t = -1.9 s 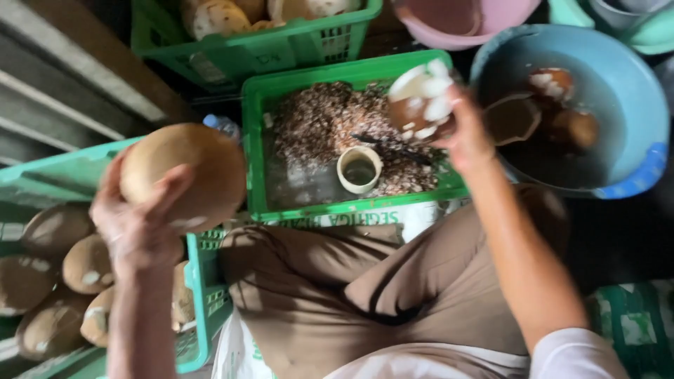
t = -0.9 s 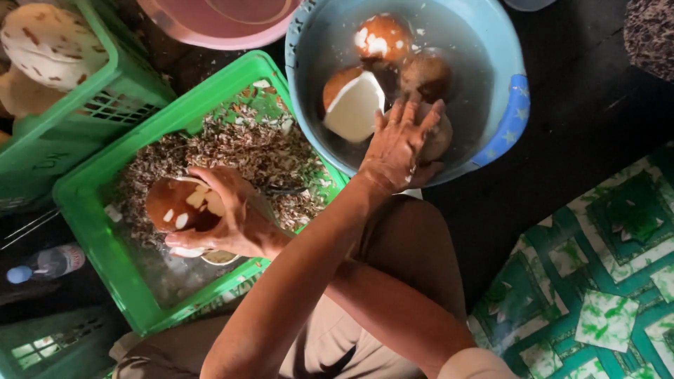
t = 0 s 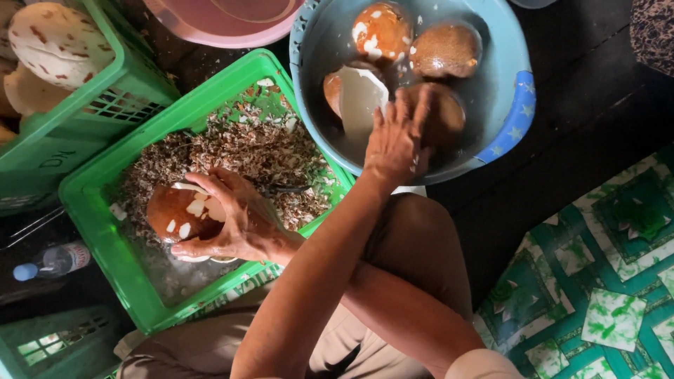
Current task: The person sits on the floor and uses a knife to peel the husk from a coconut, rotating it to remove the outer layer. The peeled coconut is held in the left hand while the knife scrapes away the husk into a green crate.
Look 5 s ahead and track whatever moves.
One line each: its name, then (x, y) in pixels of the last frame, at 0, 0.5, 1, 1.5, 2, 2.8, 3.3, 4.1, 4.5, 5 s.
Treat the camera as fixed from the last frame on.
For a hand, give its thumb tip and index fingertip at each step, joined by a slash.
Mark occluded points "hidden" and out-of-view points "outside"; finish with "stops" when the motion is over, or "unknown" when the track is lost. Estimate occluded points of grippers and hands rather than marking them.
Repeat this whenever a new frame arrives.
whole brown coconut: (437, 114) (439, 119) (365, 196) stops
broken-open coconut piece: (185, 216) (182, 216) (245, 191) (173, 260) (172, 279) (130, 321) (123, 324) (127, 314) (130, 307) (136, 317)
black peeling knife: (289, 189) (289, 189) (289, 189) (289, 189) (289, 189) (289, 189) (260, 167) (200, 220) (188, 228) (172, 253)
left hand: (430, 151)/(425, 86) (445, 150)/(412, 99) (287, 268)/(187, 249) (218, 305)/(113, 254) (218, 311)/(91, 287) (178, 347)/(87, 305) (158, 367)/(66, 288) (168, 334)/(99, 275) (176, 315)/(102, 266) (172, 322)/(111, 274)
right hand: (194, 242)/(203, 163) (175, 250)/(184, 170) (293, 167)/(291, 171) (182, 237)/(195, 201) (178, 245)/(189, 217) (255, 181)/(250, 179) (281, 201)/(274, 188) (147, 310)/(140, 278) (113, 315)/(111, 308) (100, 321)/(99, 319)

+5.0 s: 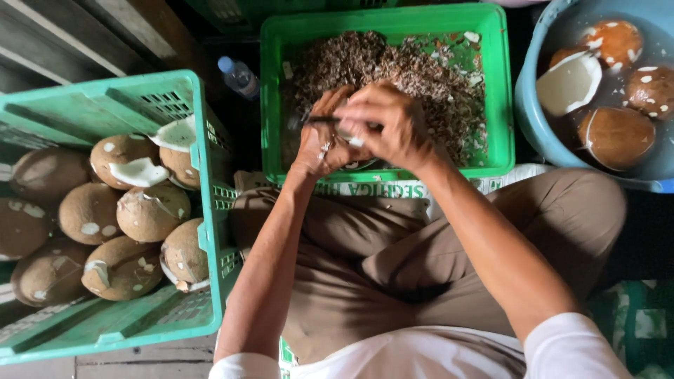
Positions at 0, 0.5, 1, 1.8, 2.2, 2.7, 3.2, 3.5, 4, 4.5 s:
broken-open coconut piece: (351, 135) (349, 131) (351, 119) (353, 130) (346, 113) (350, 136) (365, 134) (362, 129) (353, 116) (352, 117)
black peeling knife: (337, 121) (332, 118) (362, 96) (346, 97) (361, 97) (354, 112) (393, 102) (404, 101) (349, 127) (340, 119)
left hand: (380, 154)/(356, 90) (380, 146)/(355, 84) (374, 150)/(353, 91) (382, 146)/(356, 98) (356, 117)/(338, 84) (376, 138)/(355, 98) (379, 169)/(361, 99) (379, 154)/(344, 97) (378, 138)/(361, 122) (381, 142)/(349, 103)
right hand: (353, 113)/(347, 112) (351, 113)/(347, 109) (362, 107)/(363, 106) (354, 111)/(351, 109) (367, 120)/(361, 103) (361, 124)/(357, 119) (390, 108)/(391, 103) (402, 110)/(402, 109) (366, 125)/(362, 118) (358, 108)/(360, 110)

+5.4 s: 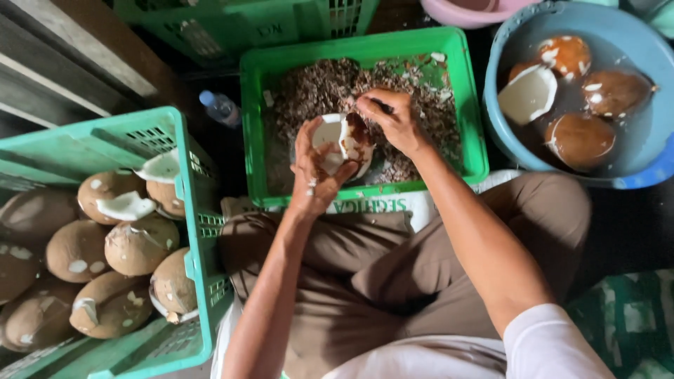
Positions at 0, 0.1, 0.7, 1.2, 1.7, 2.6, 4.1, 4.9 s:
broken-open coconut piece: (340, 145) (341, 140) (340, 135) (333, 136) (333, 135) (337, 128) (339, 136) (351, 131)
black peeling knife: (368, 102) (362, 102) (356, 117) (326, 121) (342, 114) (367, 114) (362, 115) (369, 118)
left hand: (356, 165)/(343, 153) (357, 162)/(340, 149) (360, 140)/(348, 142) (361, 146)/(346, 146) (361, 143)/(345, 141) (363, 138)/(346, 137) (365, 154)/(348, 148) (372, 156)/(351, 98)
right hand: (356, 105)/(354, 109) (362, 108)/(362, 109) (361, 118)/(359, 118) (342, 116)/(339, 114) (343, 113)/(343, 110) (353, 109)/(353, 105) (354, 113)/(352, 110) (365, 116)/(364, 112)

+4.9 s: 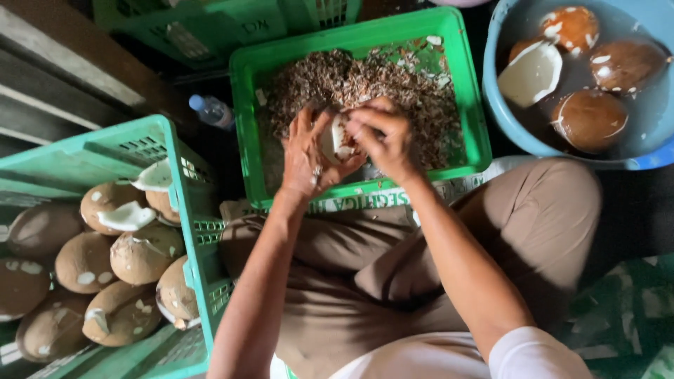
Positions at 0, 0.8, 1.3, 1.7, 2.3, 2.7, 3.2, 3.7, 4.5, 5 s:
black peeling knife: (356, 122) (350, 100) (335, 131) (327, 145) (362, 101) (360, 111) (348, 110) (369, 109) (371, 106) (332, 123)
left hand: (363, 161)/(336, 103) (362, 155)/(338, 112) (360, 167)/(341, 115) (362, 157)/(344, 107) (367, 157)/(342, 103) (368, 158)/(342, 105) (367, 160)/(338, 111) (354, 167)/(328, 106) (362, 159)/(316, 103) (371, 158)/(334, 105)
right hand: (352, 120)/(351, 116) (352, 114)/(354, 106) (348, 130)/(348, 126) (343, 143)/(342, 140) (352, 115)/(350, 118) (345, 111)/(344, 107) (352, 121)/(352, 117) (368, 117)/(373, 113) (376, 112)/(374, 106) (344, 128)/(342, 122)

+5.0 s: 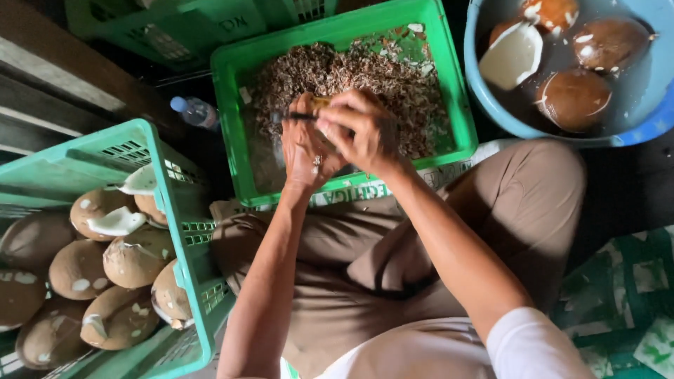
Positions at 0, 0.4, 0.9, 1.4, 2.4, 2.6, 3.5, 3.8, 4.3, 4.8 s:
black peeling knife: (310, 118) (317, 123) (372, 105) (359, 104) (356, 95) (344, 91) (360, 96) (318, 92) (353, 97) (366, 85)
left hand: (354, 151)/(313, 99) (353, 150)/(310, 104) (368, 159)/(301, 87) (353, 158)/(314, 96) (359, 157)/(313, 98) (359, 154)/(314, 96) (362, 158)/(298, 85) (355, 147)/(307, 105) (355, 147)/(299, 99) (350, 161)/(326, 87)
right hand: (323, 121)/(320, 116) (329, 118)/(324, 118) (367, 111)/(366, 106) (337, 104)/(341, 98) (347, 102)/(353, 100) (339, 98)/(340, 97) (360, 102)/(359, 103) (319, 127)/(325, 106) (348, 91)/(352, 89) (370, 87)/(369, 87)

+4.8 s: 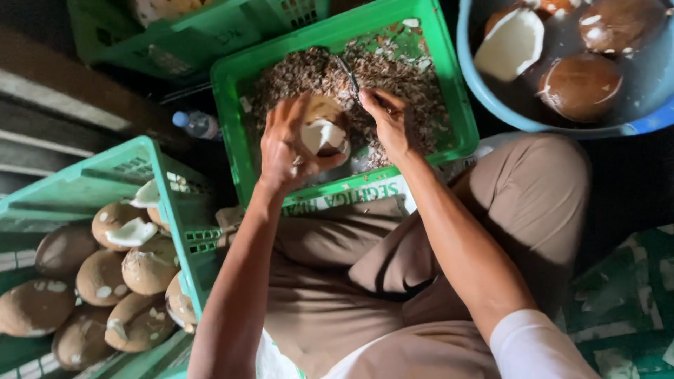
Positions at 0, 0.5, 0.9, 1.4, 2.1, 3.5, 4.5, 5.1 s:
broken-open coconut piece: (321, 128) (321, 129) (323, 133) (324, 121) (319, 119) (324, 126) (324, 133) (325, 107)
black peeling knife: (356, 88) (314, 114) (333, 108) (333, 97) (324, 106) (343, 101) (331, 111) (336, 80)
left hand: (341, 166)/(312, 95) (352, 153)/(307, 98) (348, 158)/(308, 104) (348, 148)/(307, 95) (343, 153)/(310, 93) (345, 148)/(309, 102) (347, 159)/(307, 108) (346, 150)/(303, 91)
right hand: (360, 90)/(360, 90) (323, 108)/(322, 110) (324, 110)/(325, 108) (330, 102)/(335, 104) (332, 114)/(330, 109) (349, 105)/(349, 102) (324, 109)/(323, 106) (332, 101)/(336, 95)

